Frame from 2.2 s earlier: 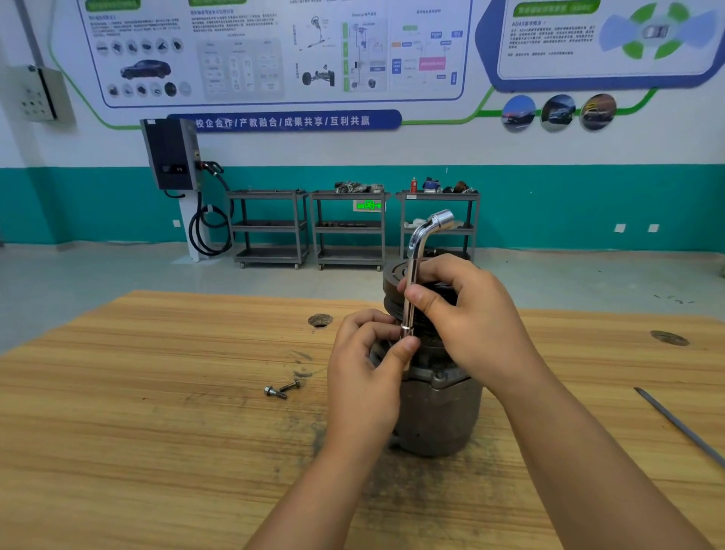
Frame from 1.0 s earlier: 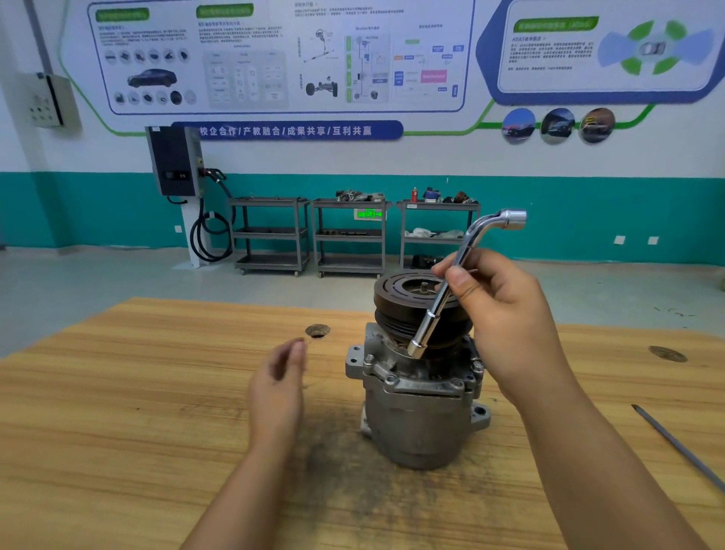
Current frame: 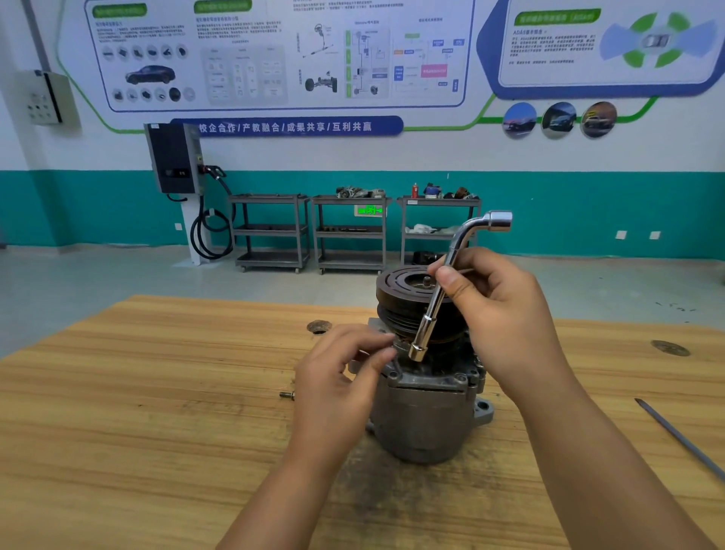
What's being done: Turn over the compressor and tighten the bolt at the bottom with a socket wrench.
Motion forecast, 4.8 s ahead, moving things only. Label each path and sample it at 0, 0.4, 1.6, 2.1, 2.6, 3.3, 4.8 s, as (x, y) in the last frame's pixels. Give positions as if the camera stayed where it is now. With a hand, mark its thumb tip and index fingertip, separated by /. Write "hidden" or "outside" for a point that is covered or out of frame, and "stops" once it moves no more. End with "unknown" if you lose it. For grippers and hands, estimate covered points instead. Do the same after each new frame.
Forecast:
chrome L-shaped socket wrench: (445, 278) (434, 281) (413, 287) (418, 285) (411, 284) (401, 283) (400, 291)
small metal bolt: (398, 346) (400, 348) (392, 362) hidden hidden hidden hidden
left hand: (390, 347)/(396, 335) (394, 354)/(402, 339) (404, 367)/(399, 339) (402, 368)/(406, 348) (405, 369)/(402, 346) (403, 353)/(399, 337) (396, 343)/(403, 341)
right hand: (437, 262)/(429, 264) (421, 268)/(420, 269) (407, 265)/(395, 274) (408, 266)/(401, 267) (402, 266)/(392, 268) (381, 285)/(393, 271) (386, 279)/(386, 280)

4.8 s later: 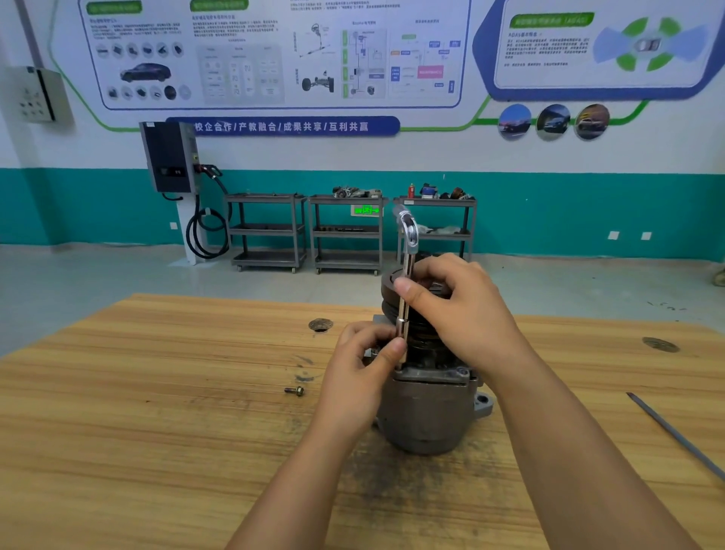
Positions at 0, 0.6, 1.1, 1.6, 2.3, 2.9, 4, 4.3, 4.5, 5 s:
right hand: (393, 277)/(392, 277) (395, 277)/(388, 268) (392, 276)/(384, 273) (394, 276)/(390, 272) (389, 278)/(396, 279) (388, 283)/(399, 286) (398, 278)/(390, 268) (385, 282)/(407, 288) (394, 278)/(389, 272) (396, 278)/(401, 280)

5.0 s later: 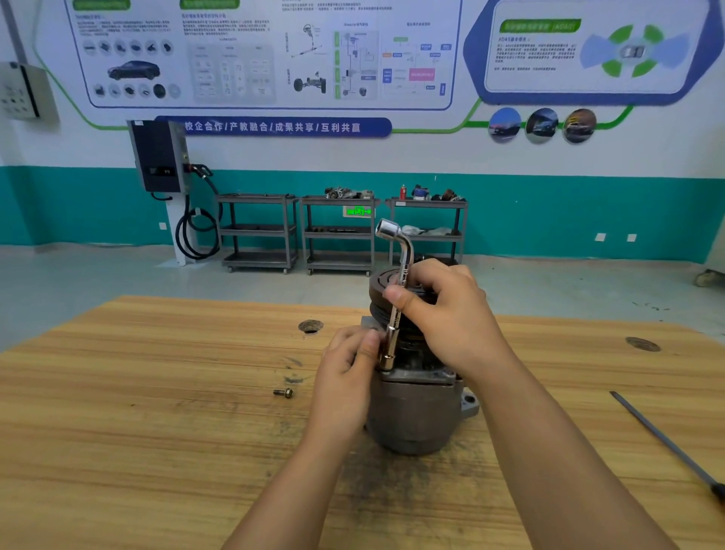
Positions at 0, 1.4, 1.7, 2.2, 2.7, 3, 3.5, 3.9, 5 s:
chrome L-shaped socket wrench: (399, 293) (393, 294) (396, 296) (393, 295) (390, 295) (390, 293) (388, 294) (407, 285) (483, 271)
small metal bolt: (283, 392) (283, 392) (283, 392) (283, 392) (283, 392) (283, 392) (290, 388) (294, 385) (453, 353)
left hand: (381, 329)/(398, 340) (392, 338)/(392, 339) (385, 335)/(399, 339) (385, 341)/(391, 347) (391, 340)/(396, 339) (383, 340)/(397, 343) (273, 382)/(283, 348) (284, 384)/(294, 380) (450, 353)/(446, 336)
right hand: (383, 280)/(387, 281) (377, 285)/(390, 288) (384, 286)/(387, 284) (386, 288)/(382, 280) (383, 288)/(373, 278) (378, 287)/(382, 280) (376, 281)/(378, 282) (391, 286)/(392, 289) (469, 255)/(473, 243)

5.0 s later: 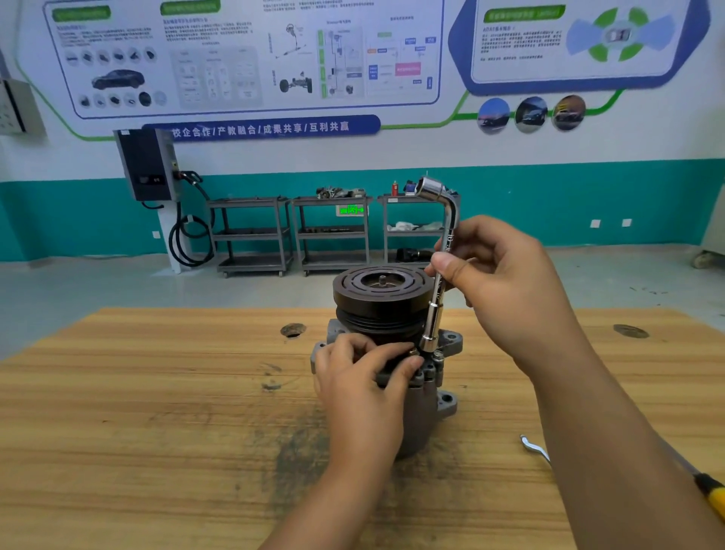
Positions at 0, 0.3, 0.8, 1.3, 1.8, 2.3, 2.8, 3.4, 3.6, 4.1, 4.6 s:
chrome L-shaped socket wrench: (441, 266) (438, 276) (429, 290) (421, 290) (423, 292) (422, 293) (424, 297) (430, 288) (431, 282) (426, 296) (427, 290)
left hand: (418, 353)/(413, 336) (428, 362)/(416, 348) (429, 365)/(413, 356) (399, 306)/(396, 308) (430, 254)/(438, 248) (430, 259)/(432, 254) (427, 259)/(430, 248) (426, 262)/(445, 244) (445, 265)/(440, 249) (432, 266)/(439, 252) (420, 265)/(439, 241)
right hand: (427, 251)/(428, 238) (429, 258)/(430, 246) (421, 272)/(417, 260) (401, 276)/(414, 277) (409, 288)/(393, 274) (405, 294)/(397, 281) (409, 294)/(396, 278) (411, 299)/(401, 285) (413, 301)/(413, 284) (409, 299)/(405, 281) (412, 295)/(402, 274)

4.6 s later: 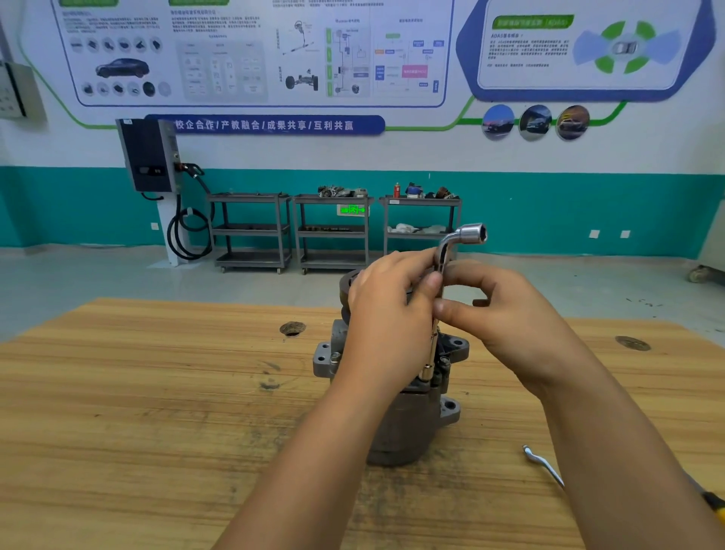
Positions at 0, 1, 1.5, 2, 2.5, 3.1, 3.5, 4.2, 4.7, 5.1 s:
chrome L-shaped socket wrench: (437, 295) (434, 297) (433, 299) (440, 292) (434, 283) (430, 279) (431, 314) (419, 306) (388, 316) (438, 302)
grey metal compressor with pulley: (408, 394) (408, 394) (408, 394) (408, 394) (408, 394) (408, 394) (408, 394) (400, 373) (400, 385) (404, 385)
left hand: (432, 268)/(452, 244) (430, 268)/(442, 262) (425, 267)/(446, 260) (441, 265)/(453, 263) (455, 263)/(443, 262) (455, 246)/(418, 230) (460, 222)/(429, 252) (447, 244)/(465, 249) (421, 238)/(443, 267) (459, 229)/(487, 232)
right hand: (422, 299)/(412, 277) (422, 297)/(419, 290) (424, 299)/(422, 292) (418, 300)/(420, 291) (421, 300)/(418, 284) (418, 297)/(412, 286) (415, 302)/(424, 293) (398, 292)/(400, 294) (354, 295)/(359, 298) (411, 282)/(411, 275)

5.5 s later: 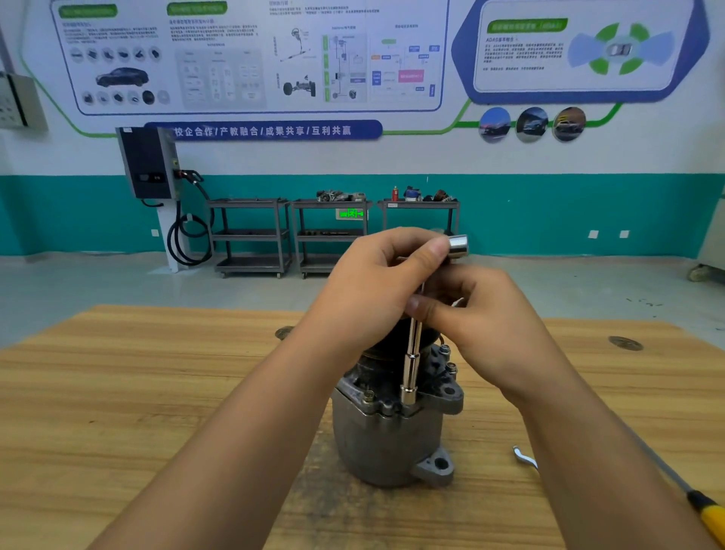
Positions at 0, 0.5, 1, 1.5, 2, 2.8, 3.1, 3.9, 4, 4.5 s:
chrome L-shaped socket wrench: (416, 320) (424, 321) (407, 319) (394, 323) (327, 312) (402, 317) (399, 318) (398, 321) (396, 323) (395, 328)
grey metal compressor with pulley: (389, 388) (389, 388) (389, 388) (385, 393) (377, 390) (372, 397) stops
left hand: (442, 241)/(462, 246) (433, 253)/(455, 230) (396, 224)/(392, 220) (396, 215)/(442, 243) (369, 209)/(402, 247) (410, 232)/(438, 220) (394, 238)/(411, 230) (404, 240)/(401, 237) (405, 248)/(391, 248) (421, 259)/(388, 248)
right hand: (395, 296)/(394, 289) (407, 301)/(413, 294) (394, 315)/(377, 307) (373, 326)/(386, 323) (379, 304)/(370, 304) (386, 314)/(384, 297) (384, 309)/(379, 286) (387, 305)/(372, 296) (387, 309)/(367, 297) (371, 317)/(379, 300)

